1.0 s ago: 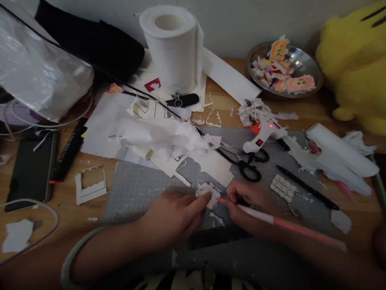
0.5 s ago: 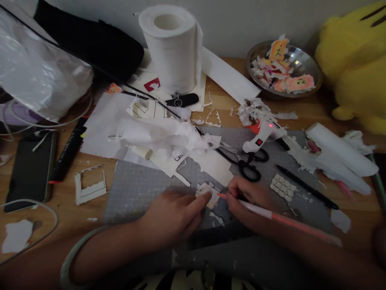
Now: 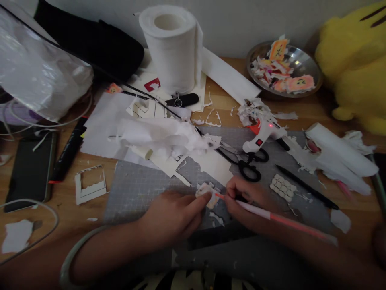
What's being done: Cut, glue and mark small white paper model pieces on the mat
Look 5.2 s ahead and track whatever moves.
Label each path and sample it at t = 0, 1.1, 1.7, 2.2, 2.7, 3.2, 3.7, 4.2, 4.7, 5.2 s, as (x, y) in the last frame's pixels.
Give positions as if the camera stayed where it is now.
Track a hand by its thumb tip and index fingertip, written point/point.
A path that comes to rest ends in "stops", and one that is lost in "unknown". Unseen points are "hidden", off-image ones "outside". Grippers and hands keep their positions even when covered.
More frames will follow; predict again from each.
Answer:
orange-pink gel pen: (276, 217) (274, 222) (267, 193) (272, 213) (260, 212) (273, 215) (264, 217) (260, 219) (261, 216) (267, 222)
right hand: (227, 200)/(234, 202) (226, 203)/(233, 205) (223, 199)/(224, 201) (225, 201)/(223, 196) (223, 202)/(220, 200) (231, 205)/(235, 206) (227, 203)/(224, 202) (224, 203)/(219, 199) (226, 202)/(221, 199) (230, 207)/(226, 206)

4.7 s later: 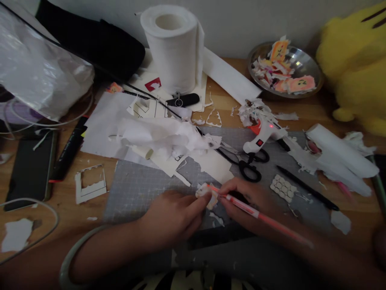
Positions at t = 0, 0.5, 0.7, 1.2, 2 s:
orange-pink gel pen: (261, 217) (267, 223) (266, 224) (267, 225) (282, 219)
right hand: (226, 203)/(221, 199) (230, 208)/(226, 206) (228, 207)/(223, 203) (231, 208)/(227, 206) (233, 203)/(236, 206)

